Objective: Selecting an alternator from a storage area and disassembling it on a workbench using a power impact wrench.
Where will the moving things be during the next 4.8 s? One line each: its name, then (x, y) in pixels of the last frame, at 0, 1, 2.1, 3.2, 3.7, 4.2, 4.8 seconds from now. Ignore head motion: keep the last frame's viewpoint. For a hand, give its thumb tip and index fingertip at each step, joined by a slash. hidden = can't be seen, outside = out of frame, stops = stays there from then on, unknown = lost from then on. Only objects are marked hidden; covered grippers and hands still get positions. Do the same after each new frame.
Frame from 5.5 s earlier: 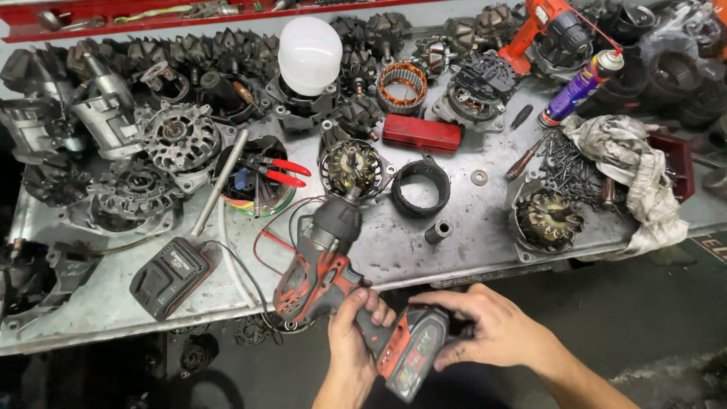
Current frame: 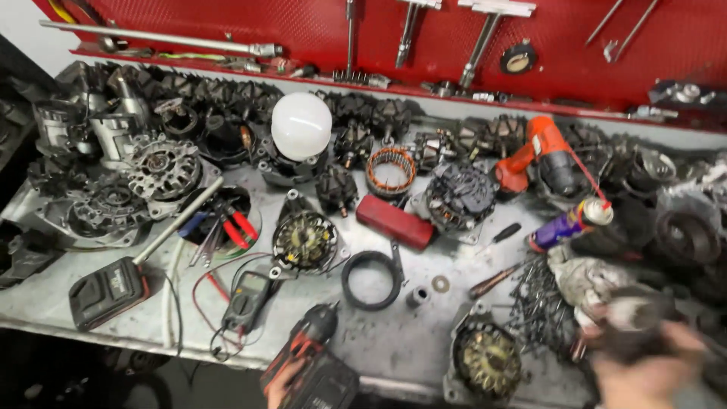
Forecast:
red and black cordless impact wrench: hidden (252, 387) (260, 352) (284, 331) (305, 327) (311, 321) (303, 324)
roll of black tape: (634, 320) (315, 382) (321, 382) (362, 328) (385, 399) (367, 405) (361, 403)
right hand: (663, 327)/(635, 287) outside/(315, 351) (316, 405)/(314, 358) (358, 346)/(368, 308) outside/(390, 375) outside/(372, 376) outside/(371, 376)

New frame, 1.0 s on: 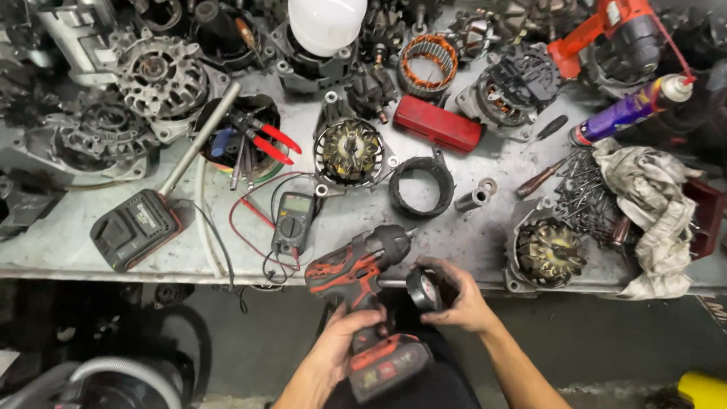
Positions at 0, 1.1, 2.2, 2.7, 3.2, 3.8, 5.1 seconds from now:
red and black cordless impact wrench: (363, 301) (364, 268) (369, 249) (387, 244) (394, 237) (405, 237) (408, 228)
roll of black tape: (425, 291) (424, 291) (450, 239) (477, 302) (463, 307) (464, 306) (464, 328)
left hand: (373, 316)/(377, 305) (376, 286)/(372, 272) (375, 265)/(374, 253) (393, 245)/(394, 246) (405, 233)/(393, 247) (399, 260)/(385, 256) (437, 297)/(439, 299)
right hand: (425, 320)/(419, 263) (424, 312)/(412, 270) (448, 256)/(455, 219) (467, 316)/(478, 280) (456, 321)/(464, 282) (444, 318)/(468, 282) (448, 357)/(457, 300)

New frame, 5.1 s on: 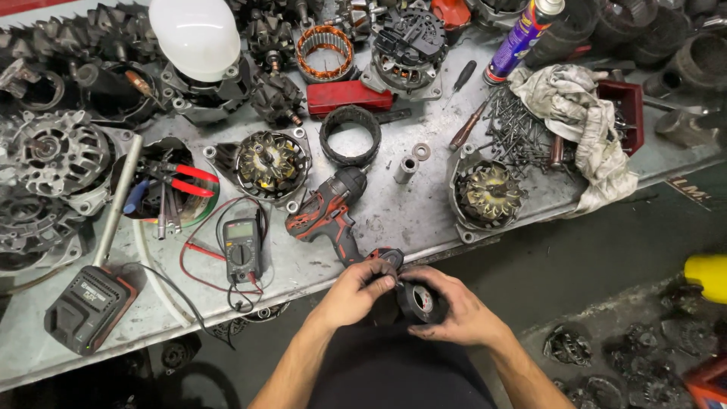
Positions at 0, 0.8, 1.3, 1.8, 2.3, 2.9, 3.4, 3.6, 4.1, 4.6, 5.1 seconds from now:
red and black cordless impact wrench: (338, 227) (338, 227) (343, 226) (342, 223) (352, 219) (347, 218) (345, 218) (342, 216) (339, 214) (337, 216) (322, 216)
roll of black tape: (420, 301) (422, 309) (438, 304) (441, 268) (391, 261) (387, 260) (386, 257) (385, 262) (384, 272) (395, 276) (351, 236)
left hand: (388, 281)/(391, 283) (391, 295)/(396, 290) (387, 276)/(357, 251) (381, 285)/(361, 252) (369, 267)/(345, 236) (362, 263)/(345, 227) (365, 256)/(340, 219) (369, 254)/(339, 216) (370, 251)/(340, 213) (354, 250)/(338, 202) (355, 260)/(333, 212)
right hand: (414, 334)/(403, 278) (418, 347)/(407, 286) (433, 338)/(426, 284) (434, 296)/(428, 255) (377, 292)/(371, 242) (371, 289)/(362, 249) (367, 285)/(362, 240) (365, 284)/(368, 248) (376, 292)/(377, 277) (383, 304)/(389, 274) (347, 273)/(353, 235)

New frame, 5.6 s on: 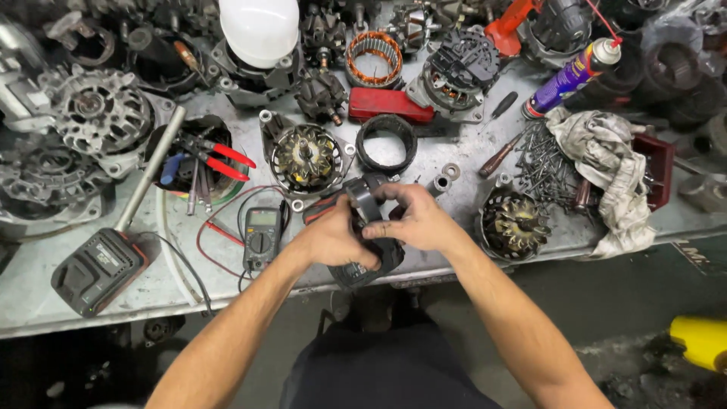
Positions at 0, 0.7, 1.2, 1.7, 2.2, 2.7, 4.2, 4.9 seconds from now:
red and black cordless impact wrench: (354, 227) (358, 227) (366, 226) (356, 220) (352, 225) (353, 231) (367, 224) (367, 220)
roll of black tape: (368, 204) (360, 197) (365, 198) (385, 218) (391, 258) (397, 303) (407, 291) (403, 282)
left hand: (385, 271)/(360, 211) (390, 262)/(371, 211) (388, 255)/(356, 209) (384, 249)/(357, 216) (380, 245)/(352, 227) (384, 255)/(359, 236) (399, 256)/(391, 231) (390, 267)/(396, 223)
right hand: (364, 231)/(370, 204) (365, 204)/(363, 198) (366, 202)/(366, 206) (387, 230)/(375, 213) (378, 259)/(374, 246) (382, 324)/(390, 306) (393, 309)/(398, 296) (397, 292)/(396, 293)

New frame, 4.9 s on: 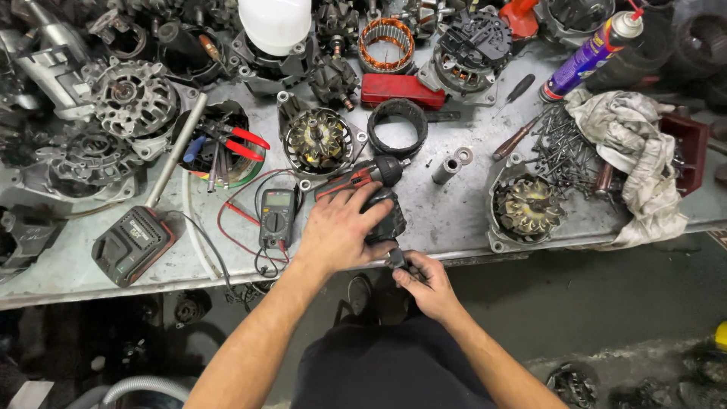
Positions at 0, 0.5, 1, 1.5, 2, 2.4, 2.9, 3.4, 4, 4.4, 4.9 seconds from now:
red and black cordless impact wrench: (363, 200) (368, 203) (367, 196) (359, 197) (358, 207) (350, 213) (347, 211) (352, 208) (354, 213) (348, 217) (347, 225)
roll of black tape: (401, 262) (399, 280) (402, 288) (404, 276) (389, 247) (368, 200) (370, 192) (374, 232) (380, 295) (378, 230) (365, 203)
left hand: (386, 246)/(390, 202) (384, 247)/(390, 198) (379, 243)/(390, 198) (376, 243)/(359, 190) (369, 240)/(357, 211) (369, 247)/(359, 218) (360, 241)/(351, 217) (356, 225)/(347, 207) (361, 235)/(350, 214) (359, 248)/(354, 222) (350, 263)/(346, 238)
right hand: (394, 271)/(394, 273) (390, 294)/(394, 280) (395, 309)/(392, 285) (397, 304)/(395, 286) (387, 273)/(380, 261) (370, 216)/(368, 198) (373, 190)/(369, 183) (390, 224)/(377, 214) (372, 318)/(369, 302) (403, 249)/(384, 222) (372, 207)/(370, 196)

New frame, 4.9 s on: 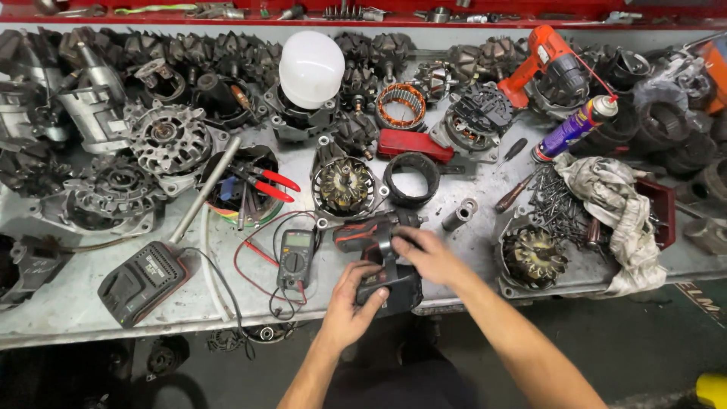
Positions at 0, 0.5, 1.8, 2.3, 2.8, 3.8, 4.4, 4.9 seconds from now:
red and black cordless impact wrench: (382, 258) (384, 251) (386, 225) (387, 232) (381, 239) (392, 238) stops
roll of black tape: (390, 240) (393, 253) hidden (417, 286) (417, 213) (387, 288) (408, 243) (396, 197)
left hand: (385, 294)/(380, 270) (384, 282)/(375, 266) (375, 198)/(369, 201) (376, 211)/(369, 211) (388, 225)/(373, 220) (383, 221)/(371, 222) (390, 226)/(379, 222) (391, 236)/(378, 228)
right hand: (398, 244)/(394, 234) (399, 258)/(390, 253) (400, 254)/(399, 243) (417, 306)/(411, 291) (424, 221)/(418, 210) (387, 300)/(381, 284) (419, 253)/(407, 245) (399, 187)/(399, 207)

